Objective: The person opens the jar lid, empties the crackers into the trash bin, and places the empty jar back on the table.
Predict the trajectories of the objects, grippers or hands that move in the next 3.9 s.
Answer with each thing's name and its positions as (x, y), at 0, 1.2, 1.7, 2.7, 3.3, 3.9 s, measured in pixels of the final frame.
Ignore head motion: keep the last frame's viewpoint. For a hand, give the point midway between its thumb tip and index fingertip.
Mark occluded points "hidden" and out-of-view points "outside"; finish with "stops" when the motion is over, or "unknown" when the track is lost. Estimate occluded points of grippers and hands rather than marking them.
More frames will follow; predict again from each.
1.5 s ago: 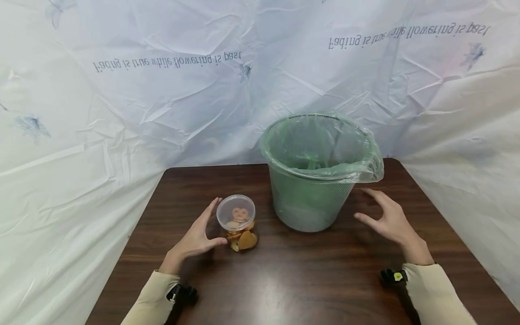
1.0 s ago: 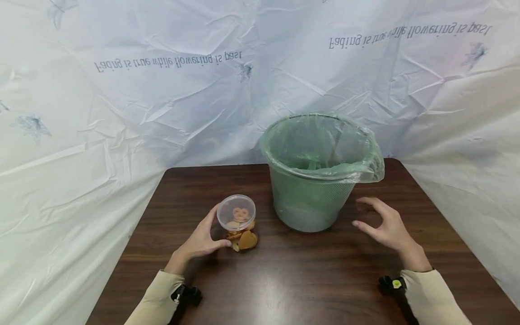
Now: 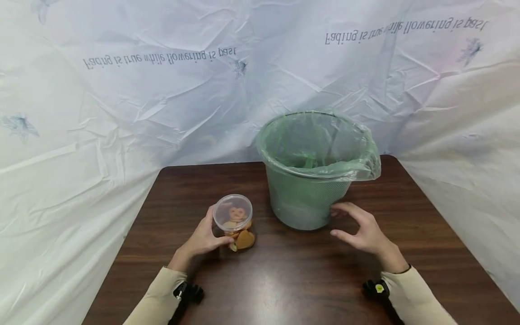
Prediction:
clear plastic jar of crackers: (236, 227) (241, 233) (243, 237) stops
round clear plastic jar lid: (232, 212) (237, 219) (239, 223) stops
left hand: (229, 223) (236, 228) (239, 232) (242, 235) stops
right hand: (336, 222) (306, 235) (291, 237) (269, 230) (258, 230) (253, 229)

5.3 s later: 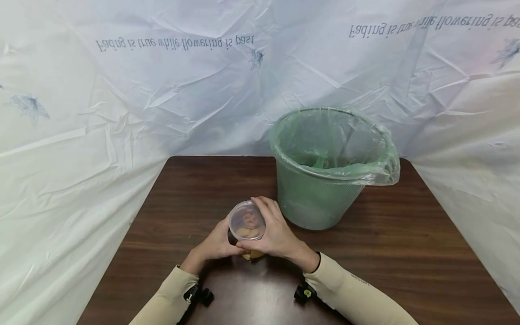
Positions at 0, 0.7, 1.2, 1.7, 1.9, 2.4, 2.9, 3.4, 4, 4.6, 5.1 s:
right hand: (246, 223) (246, 222) (246, 224) (248, 223) (249, 222) (253, 223) (255, 222) (258, 222) (260, 222) stops

